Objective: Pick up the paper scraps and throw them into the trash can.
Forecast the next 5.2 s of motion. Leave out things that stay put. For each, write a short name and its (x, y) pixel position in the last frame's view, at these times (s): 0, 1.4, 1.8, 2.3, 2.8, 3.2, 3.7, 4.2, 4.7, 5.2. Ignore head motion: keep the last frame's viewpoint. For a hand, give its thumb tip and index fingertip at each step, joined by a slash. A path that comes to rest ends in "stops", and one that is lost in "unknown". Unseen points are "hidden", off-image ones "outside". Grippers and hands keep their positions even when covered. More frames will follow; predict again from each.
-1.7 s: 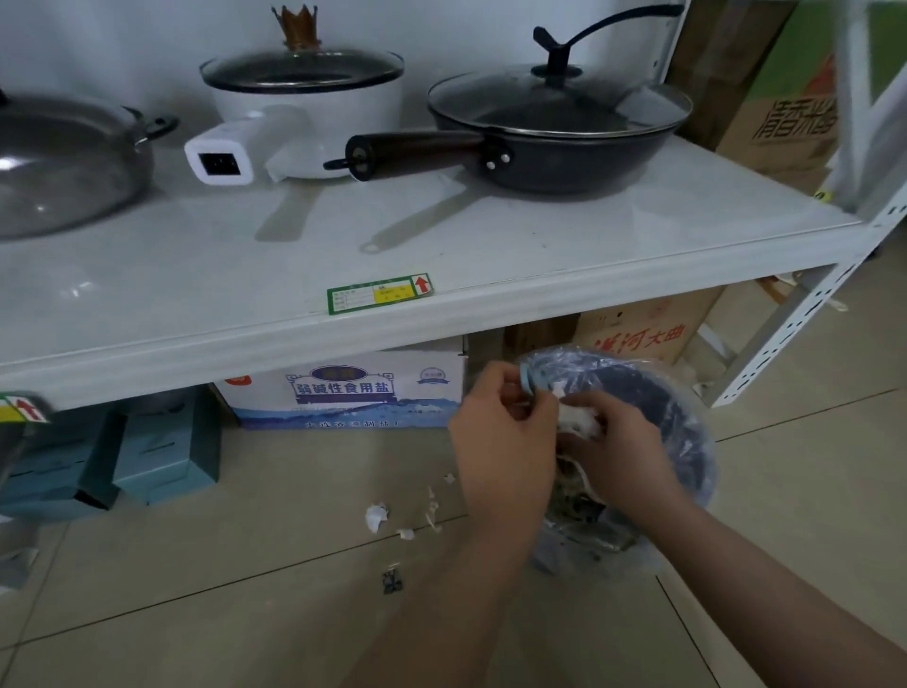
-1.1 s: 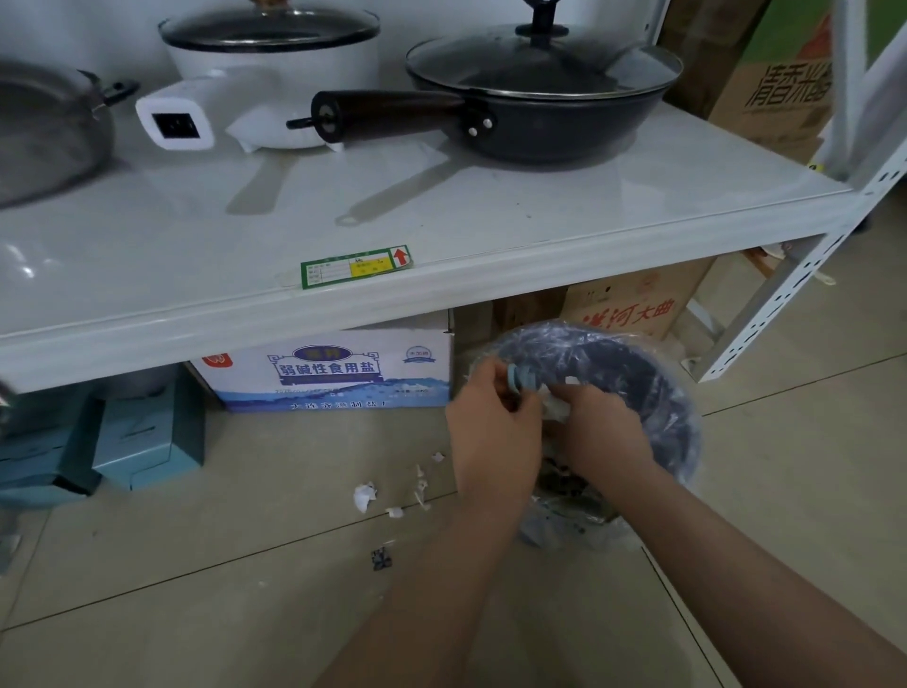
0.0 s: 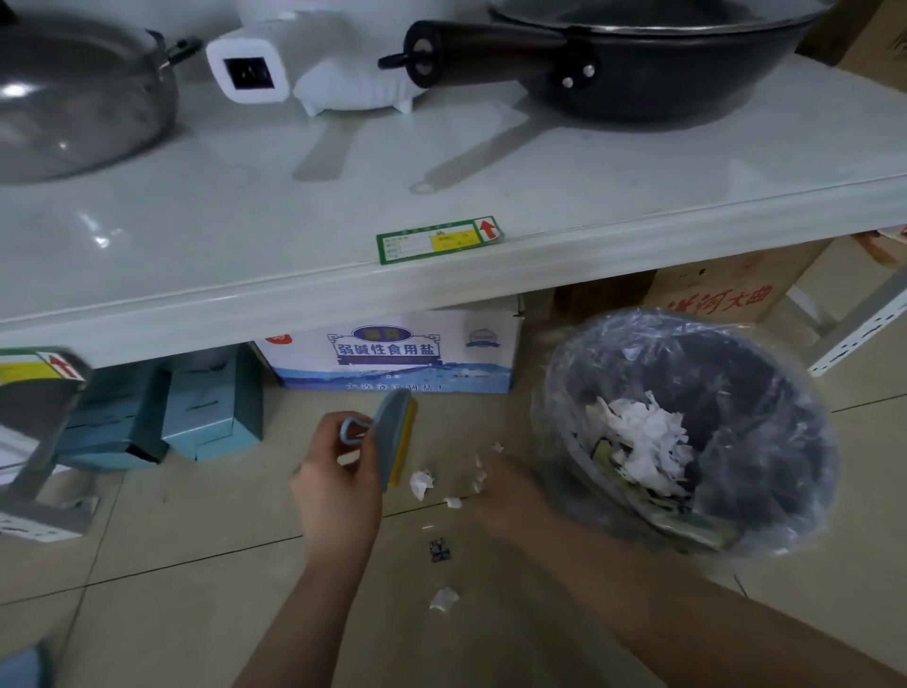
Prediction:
small blue brush with yellow bristles: (391, 437) (440, 485) (411, 470) (425, 511) (441, 502) (428, 512) (588, 308) (612, 372) (493, 362) (446, 496)
bunch of white and printed paper scraps: (441, 499) (437, 534) (435, 566) (431, 563) (447, 552) (443, 540) (590, 377) (631, 417) hidden hidden
left hand: (365, 428)/(371, 426) (428, 488)/(434, 483) (392, 480)/(399, 477) (409, 501)/(412, 503) (437, 500)/(432, 508) (422, 468)/(425, 470) (588, 287)/(574, 295) (587, 364)/(587, 361) (464, 353)/(464, 350) (424, 497)/(433, 497)
right hand: (473, 498)/(473, 500) (430, 555)/(443, 507) (444, 630)/(444, 524) (426, 569)/(436, 524) (445, 550)/(436, 537) (439, 538)/(435, 543) (568, 387)/(562, 379) (661, 403)/(636, 393) (563, 410)/(553, 386) (467, 581)/(462, 540)

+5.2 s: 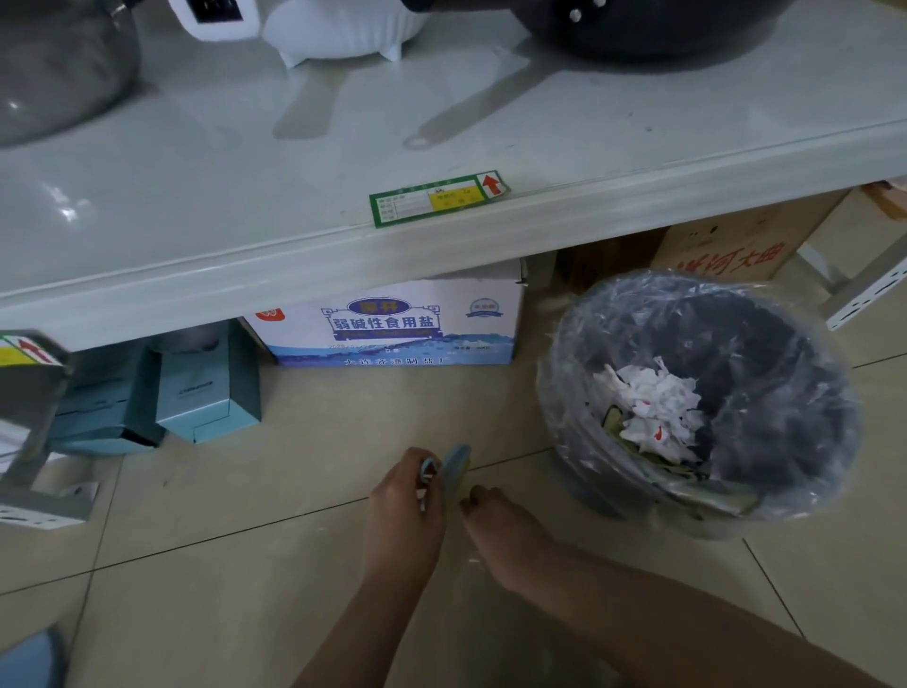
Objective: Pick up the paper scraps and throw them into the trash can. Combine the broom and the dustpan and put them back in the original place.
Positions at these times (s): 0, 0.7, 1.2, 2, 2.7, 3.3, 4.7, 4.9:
small blue brush with yellow bristles: (453, 471) (465, 464) (439, 446) (543, 372) (414, 504) (399, 482) (112, 625) (119, 615)
gray trash can with plastic liner: (697, 400) (697, 400) (697, 400) (697, 400) (697, 400) (696, 413) (334, 457) (334, 457)
small white paper scrap: (475, 560) (486, 511) (493, 478) (716, 396) hidden hidden hidden hidden
left hand: (431, 473)/(440, 472) (450, 470)/(454, 469) (412, 424)/(419, 426) (509, 354)/(523, 359) (386, 469)/(395, 472) (371, 440)/(375, 439) (49, 677)/(47, 667) (77, 653)/(80, 647)
right hand: (477, 552)/(470, 512) (479, 532)/(466, 524) (504, 460)/(484, 467) (692, 380)/(670, 345) (685, 440)/(668, 398) (584, 476)/(598, 478) outside (113, 646)/(154, 662)

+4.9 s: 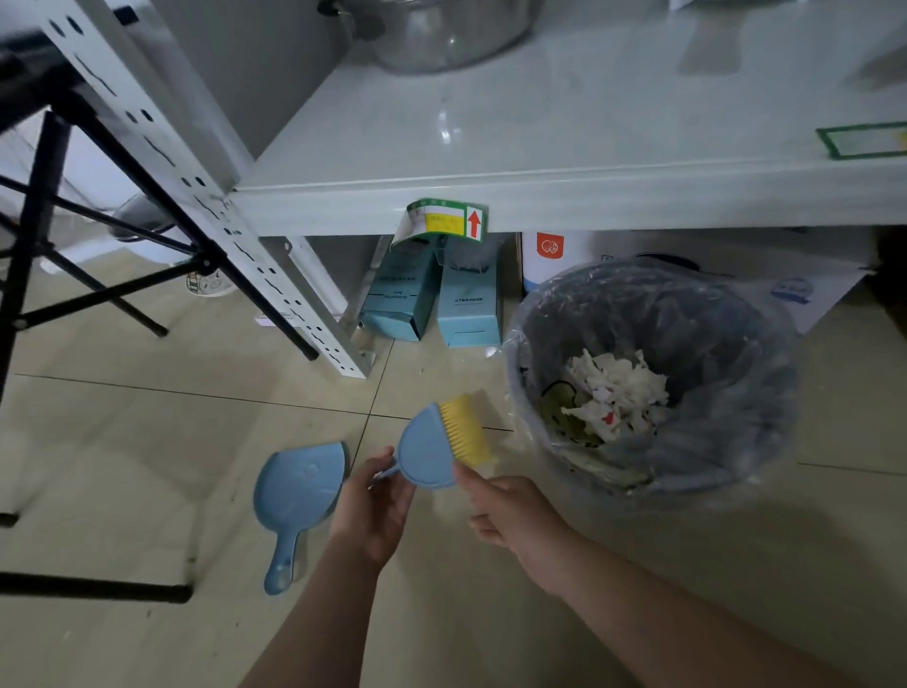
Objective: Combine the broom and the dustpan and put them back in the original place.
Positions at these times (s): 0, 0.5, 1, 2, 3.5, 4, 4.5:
small blue brush with yellow bristles: (435, 444) (455, 461) (480, 470) (467, 456) (456, 459) stops
small blue dustpan: (298, 491) (298, 491) (299, 486) (386, 477) (460, 446) (452, 453) (452, 454)
left hand: (397, 460)/(402, 456) (372, 478)/(378, 468) (326, 526)/(300, 522) (403, 528)/(364, 552) (395, 482)/(446, 520) (413, 489)/(439, 527) (411, 483)/(436, 529)
right hand: (449, 460)/(455, 487) (460, 466)/(462, 483) (484, 472)/(485, 488) (483, 479)/(491, 491) (495, 463)/(508, 443) (515, 486)/(514, 471) (495, 474)/(506, 454)

